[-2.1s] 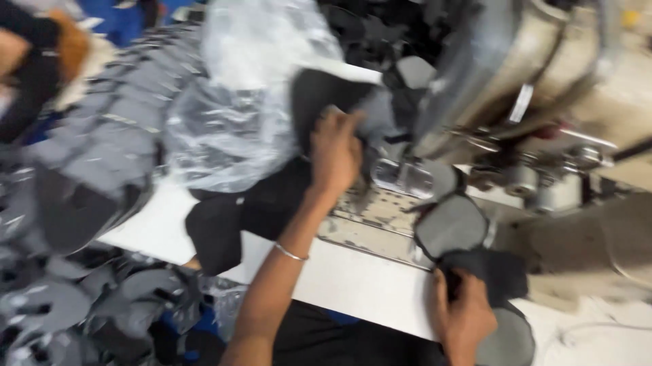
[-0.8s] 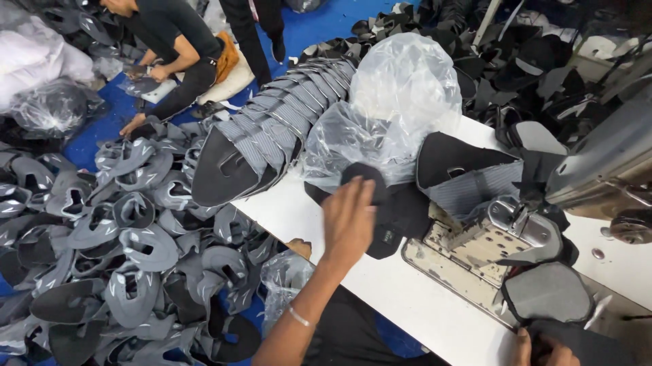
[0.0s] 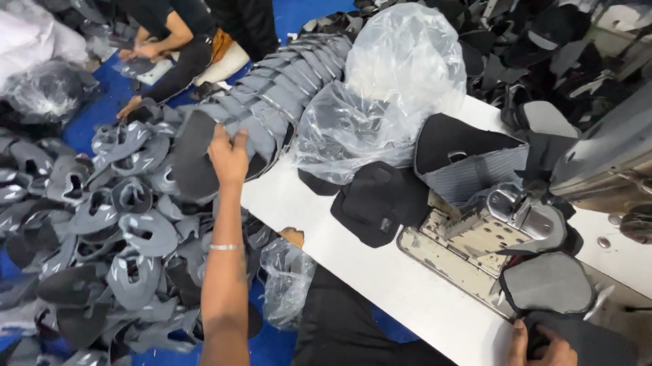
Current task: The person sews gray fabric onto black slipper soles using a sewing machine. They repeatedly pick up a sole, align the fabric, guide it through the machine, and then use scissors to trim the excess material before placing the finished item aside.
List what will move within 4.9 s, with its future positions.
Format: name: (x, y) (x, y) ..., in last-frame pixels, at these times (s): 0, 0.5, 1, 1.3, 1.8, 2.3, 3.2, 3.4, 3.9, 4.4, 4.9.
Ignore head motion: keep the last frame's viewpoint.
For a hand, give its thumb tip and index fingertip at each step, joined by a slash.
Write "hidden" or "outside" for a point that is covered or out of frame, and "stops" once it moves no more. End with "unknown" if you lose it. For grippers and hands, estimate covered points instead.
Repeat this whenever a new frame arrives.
gray and black shoe upper: (214, 150) (159, 175) (392, 220) (428, 243) (497, 306) (510, 313) (516, 301) (495, 289) (492, 284) (503, 304) (470, 282)
left hand: (244, 133)/(231, 124) (222, 148)/(192, 143) (349, 252)/(354, 222) (372, 266)/(382, 232) (441, 318)/(446, 275) (462, 326)/(467, 289) (486, 328)/(459, 281) (465, 321)/(443, 284) (450, 310)/(436, 274) (459, 322)/(447, 289) (438, 298)/(421, 258)
right hand: (520, 324)/(541, 337) (522, 328)/(543, 342) (547, 338)/(558, 347) (509, 335)/(517, 334) (533, 333)/(494, 287) (513, 341)/(490, 309) (515, 326)/(516, 313) (494, 341)/(511, 308) (473, 365)/(488, 325) (505, 312)/(492, 283) outside/(493, 361)

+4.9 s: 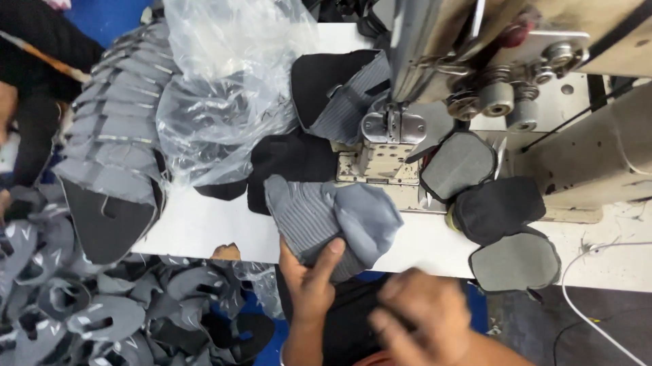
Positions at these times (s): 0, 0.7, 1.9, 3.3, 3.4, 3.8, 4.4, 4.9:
gray and black shoe upper: (331, 226) (343, 227) (333, 240) (354, 229) (354, 228) (358, 224) (327, 208) (353, 143)
left hand: (337, 245)/(312, 216) (361, 245)/(345, 233) (334, 261)/(320, 211) (360, 260)/(342, 223) (367, 260)/(338, 218) (365, 250)/(329, 200) (358, 223)/(298, 197) (376, 154)/(360, 123)
right hand: (380, 308)/(389, 279) (380, 276)/(378, 257) (387, 259)/(397, 236) (392, 264)/(397, 253) (387, 261)/(394, 253) (376, 268)/(387, 256) (376, 221)/(373, 218) (389, 163)/(385, 177)

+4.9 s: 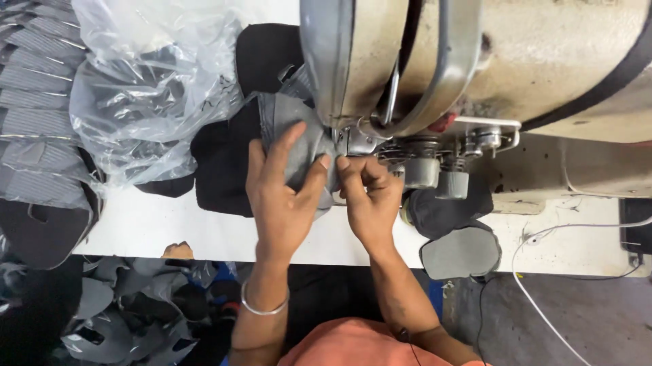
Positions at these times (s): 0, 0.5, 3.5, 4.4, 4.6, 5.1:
gray and black shoe upper: (297, 142) (313, 149) (307, 139) (304, 134) (308, 133) (315, 135)
left hand: (323, 160)/(300, 125) (329, 137)/(319, 95) (334, 165)/(323, 89) (331, 153)/(312, 93) (335, 150)/(309, 90) (346, 145)/(317, 97)
right hand: (343, 162)/(339, 177) (346, 155)/(338, 173) (635, 195)/outside (337, 158)/(326, 164) (345, 160)/(337, 165) (349, 186)/(363, 149)

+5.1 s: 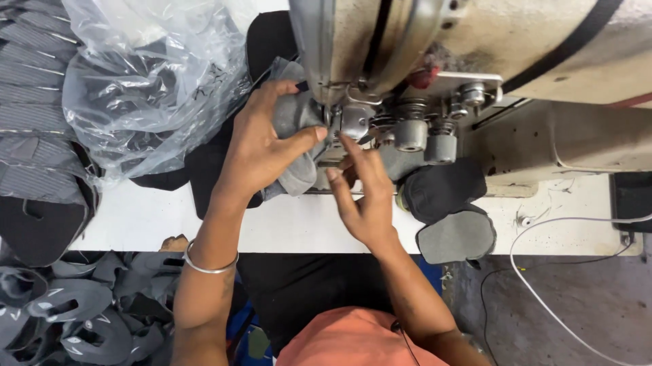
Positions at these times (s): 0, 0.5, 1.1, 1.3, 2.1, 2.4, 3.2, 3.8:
left hand: (325, 131)/(296, 88) (321, 132)/(299, 89) (320, 140)/(290, 89) (322, 137)/(288, 87) (329, 148)/(291, 81) (331, 150)/(289, 78) (326, 150)/(279, 86) (319, 136)/(301, 98)
right hand: (331, 172)/(341, 136) (328, 182)/(333, 135) (325, 182)/(333, 136) (327, 181)/(337, 133) (636, 181)/(642, 202) (600, 191)/outside (600, 195)/(601, 198) (605, 170)/(645, 178)

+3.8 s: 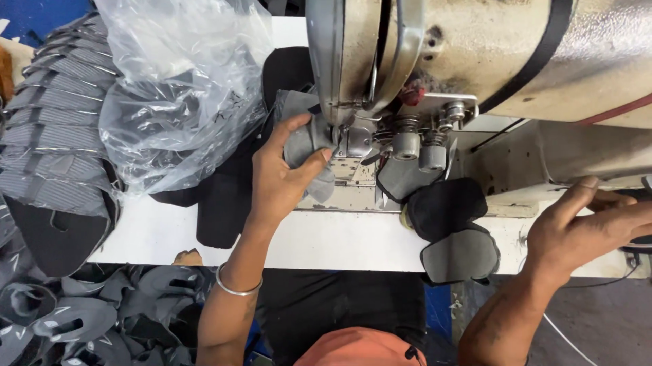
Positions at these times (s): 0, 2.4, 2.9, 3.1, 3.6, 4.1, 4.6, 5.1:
gray and black shoe upper: (306, 142) (296, 145) (260, 40) (285, 57) (282, 96) stops
gray and black shoe upper: (59, 219) (59, 219) (59, 219) (59, 219) (59, 219) outside (214, 214) (322, 239)
left hand: (328, 152)/(312, 118) (296, 130)/(301, 106) (300, 97)/(316, 77) (311, 104)/(314, 67) (168, 164)/(145, 155) (42, 177)/(13, 184) (187, 249)/(174, 210) (286, 230)/(304, 211)

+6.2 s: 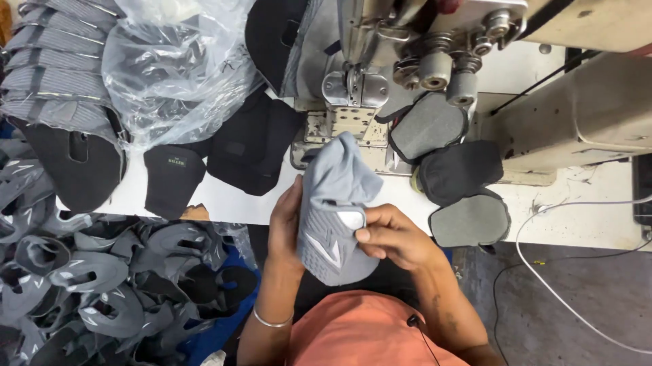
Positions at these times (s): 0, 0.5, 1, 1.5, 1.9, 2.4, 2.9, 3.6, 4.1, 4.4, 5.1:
gray and black shoe upper: (338, 211) (316, 217) (310, 222) (315, 221) (309, 226) (283, 216) (306, 205) (306, 191) (298, 200) (292, 200) (317, 209)
left hand: (294, 182)/(319, 178) (260, 214)/(295, 197) (296, 258)/(289, 214) (307, 252)/(304, 211) (307, 241)/(310, 242) (312, 234)/(311, 243) (306, 237)/(307, 231) (307, 216)/(300, 207) (305, 213)/(312, 212) (306, 220)/(309, 212) (303, 211)/(305, 200)
right hand: (362, 233)/(344, 229) (349, 241)/(342, 237) (357, 239)/(346, 238) (364, 230)/(346, 224) (355, 222)/(339, 221) (331, 208)/(333, 200) (314, 258)/(303, 231) (313, 267)/(295, 242) (321, 211)/(328, 198) (324, 210)/(332, 196) (317, 209)/(324, 204)

